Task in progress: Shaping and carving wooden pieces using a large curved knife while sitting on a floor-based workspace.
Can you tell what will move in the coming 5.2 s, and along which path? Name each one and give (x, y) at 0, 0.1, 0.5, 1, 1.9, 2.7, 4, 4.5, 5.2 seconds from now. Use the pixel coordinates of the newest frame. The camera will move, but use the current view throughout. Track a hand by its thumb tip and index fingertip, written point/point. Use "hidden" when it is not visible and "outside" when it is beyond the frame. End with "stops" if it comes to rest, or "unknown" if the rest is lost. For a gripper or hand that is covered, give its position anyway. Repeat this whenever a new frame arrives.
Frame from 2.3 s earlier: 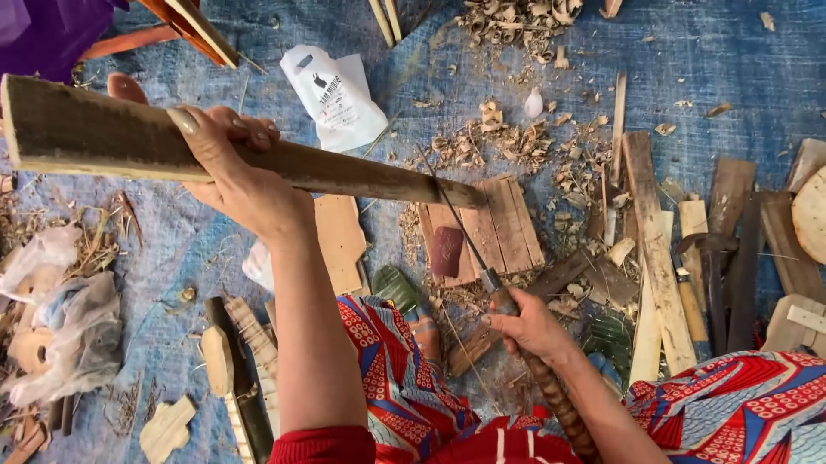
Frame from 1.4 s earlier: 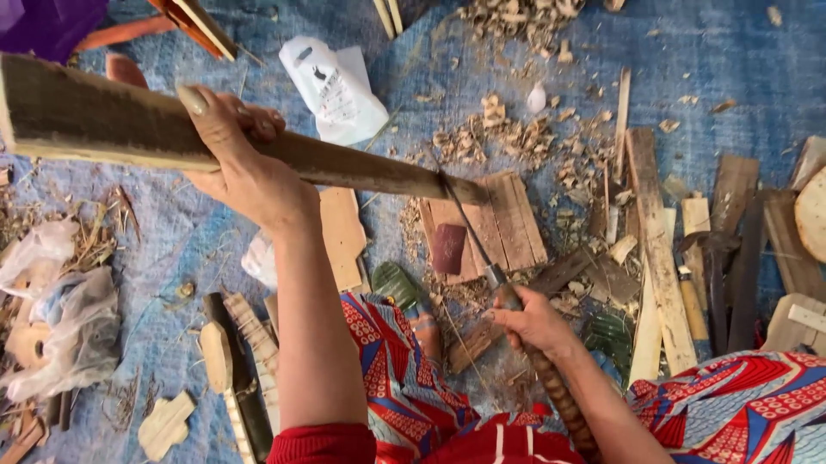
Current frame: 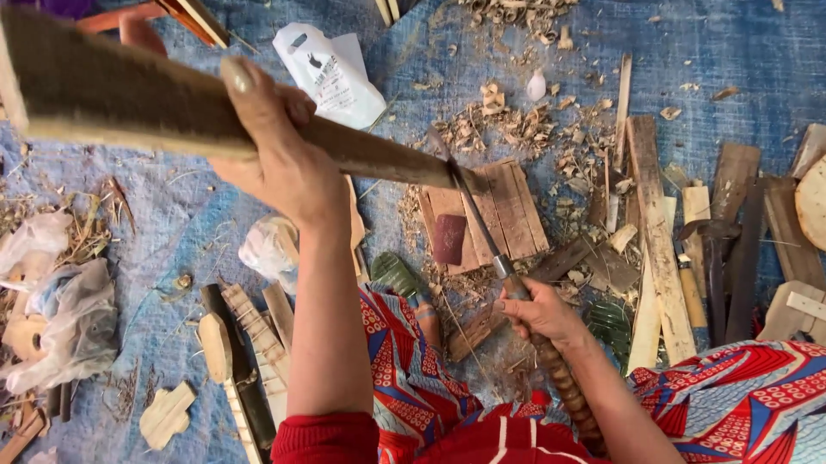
left hand: (239, 73)/(258, 71) (244, 66)/(268, 69) (238, 74)/(270, 88) (231, 65)/(253, 64) (232, 73)/(266, 90) (233, 76)/(199, 36) (241, 80)/(261, 76) (238, 79)/(269, 91) (243, 82)/(166, 44)
right hand: (502, 306)/(504, 300) (497, 308)/(506, 303) (496, 312)/(500, 305) (494, 311)/(499, 303) (491, 320)/(499, 311) (494, 310)/(498, 305) (498, 313)/(504, 307) (500, 306)/(504, 305) (496, 313)/(503, 309)

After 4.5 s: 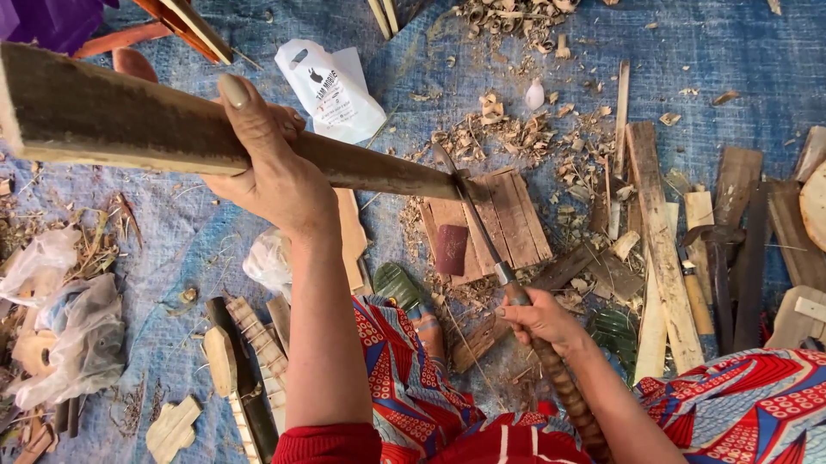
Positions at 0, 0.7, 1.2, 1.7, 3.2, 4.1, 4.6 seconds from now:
left hand: (233, 98)/(263, 108) (238, 100)/(164, 66) (234, 102)/(256, 92) (235, 99)/(167, 65) (229, 98)/(257, 105) (235, 104)/(234, 82) (225, 102)/(256, 106)

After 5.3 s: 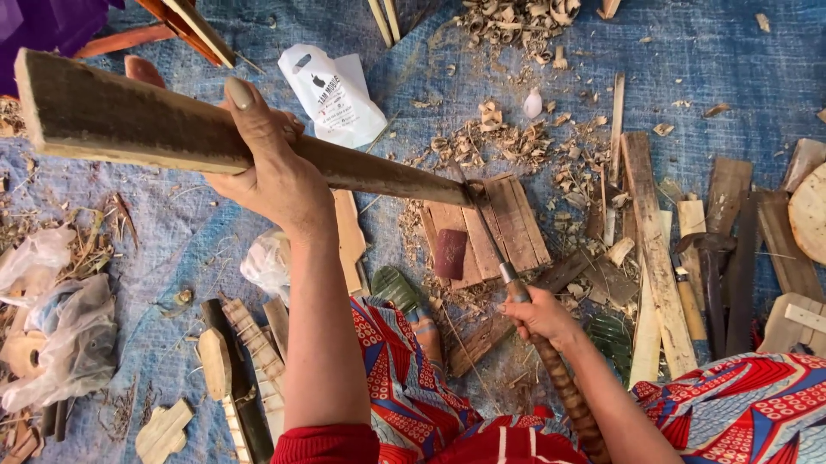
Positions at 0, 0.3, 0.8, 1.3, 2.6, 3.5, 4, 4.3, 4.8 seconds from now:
left hand: (239, 99)/(267, 110) (236, 99)/(261, 104) (238, 92)/(249, 79) (239, 99)/(230, 74) (247, 99)/(263, 96) (235, 101)/(220, 74) (233, 100)/(239, 87) (242, 102)/(265, 103) (237, 101)/(258, 99)

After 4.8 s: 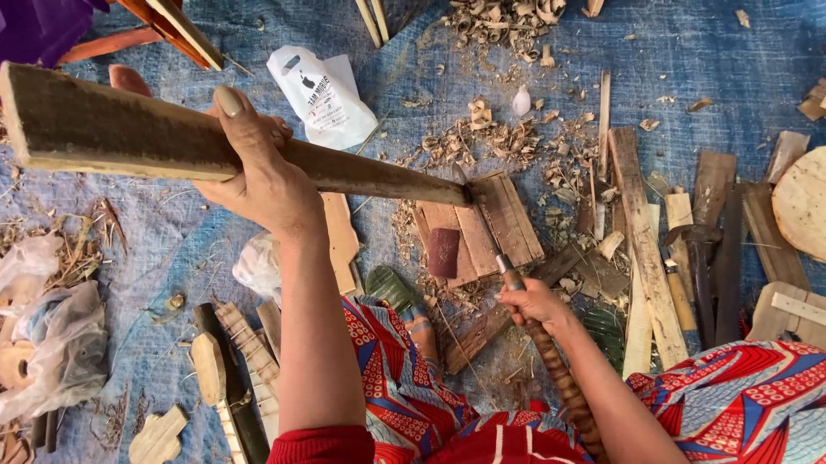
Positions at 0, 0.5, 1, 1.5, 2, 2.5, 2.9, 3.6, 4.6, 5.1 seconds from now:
left hand: (225, 108)/(247, 105) (225, 109)/(250, 112) (169, 107)/(85, 92) (72, 135)/(4, 107) outside/(60, 192) outside/(42, 227) (128, 135)/(58, 111) (151, 129)/(196, 98) (177, 124)/(156, 132) (194, 125)/(127, 96)
right hand: (499, 298)/(503, 295) (497, 297)/(505, 294) (493, 299)/(496, 291) (474, 322)/(479, 312) (474, 324)/(479, 311) (531, 294)/(535, 290) (498, 307)/(502, 299) (490, 317)/(496, 310) (511, 300)/(512, 294) (486, 311)/(494, 302)

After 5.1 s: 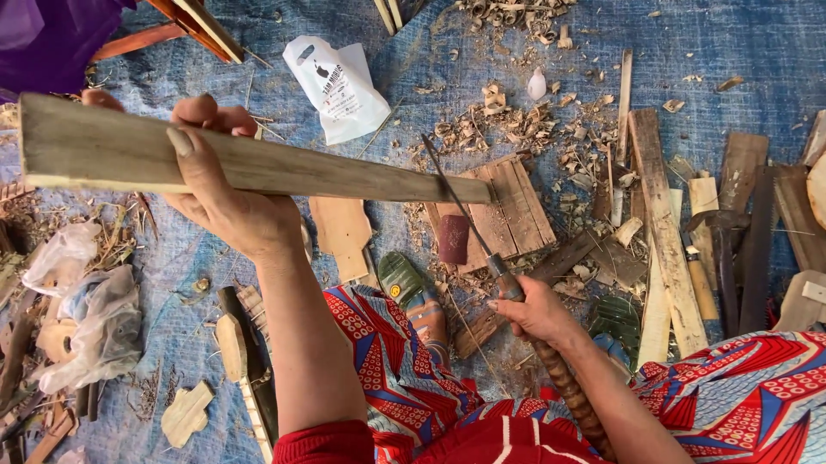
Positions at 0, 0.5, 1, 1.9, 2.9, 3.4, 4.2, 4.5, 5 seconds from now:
left hand: (183, 135)/(120, 107) (156, 137)/(97, 109) (209, 127)/(248, 149) (232, 141)/(245, 127) (214, 152)/(206, 134) (200, 155)/(208, 142) (169, 166)/(228, 171) (202, 131)/(245, 144) (166, 107)/(99, 77)
right hand: (493, 309)/(502, 299) (499, 306)/(505, 300) (500, 301)/(508, 296) (535, 225)/(561, 216) (549, 212)/(549, 216) (534, 203)/(546, 219) (594, 286)/(612, 262) (568, 284)/(578, 273) (486, 300)/(489, 293)

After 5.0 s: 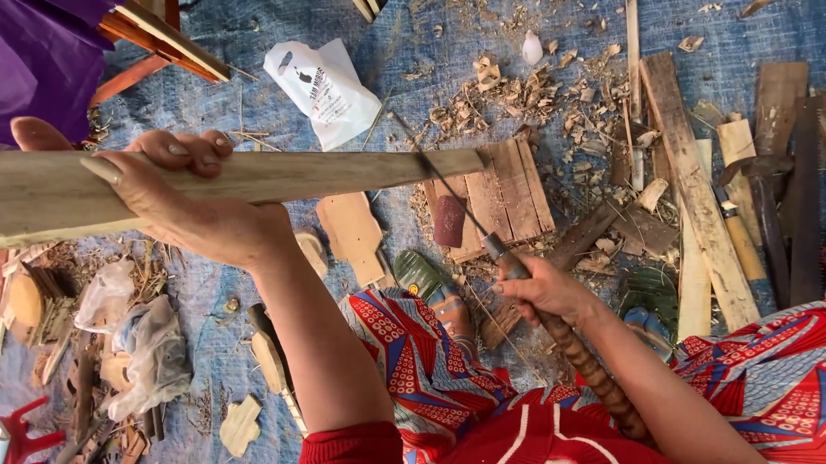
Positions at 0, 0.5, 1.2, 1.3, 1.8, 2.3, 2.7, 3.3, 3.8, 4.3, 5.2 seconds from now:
left hand: (103, 161)/(32, 141) (84, 171)/(13, 144) (98, 170)/(140, 154) (91, 176)/(156, 174) (91, 180)/(153, 172) (86, 171)/(150, 177) (90, 177)/(157, 182) (83, 171)/(159, 180) (106, 169)/(170, 180) (93, 199)/(162, 194) (89, 178)/(163, 178)
right hand: (500, 289)/(503, 281) (489, 307)/(493, 298) (491, 310)/(490, 298) (487, 312)/(488, 299) (485, 315)/(485, 301) (484, 324)/(487, 307) (488, 320)/(490, 308) (486, 327)/(492, 318) (530, 286)/(531, 280) (553, 273)/(557, 269) (491, 301)/(495, 297)

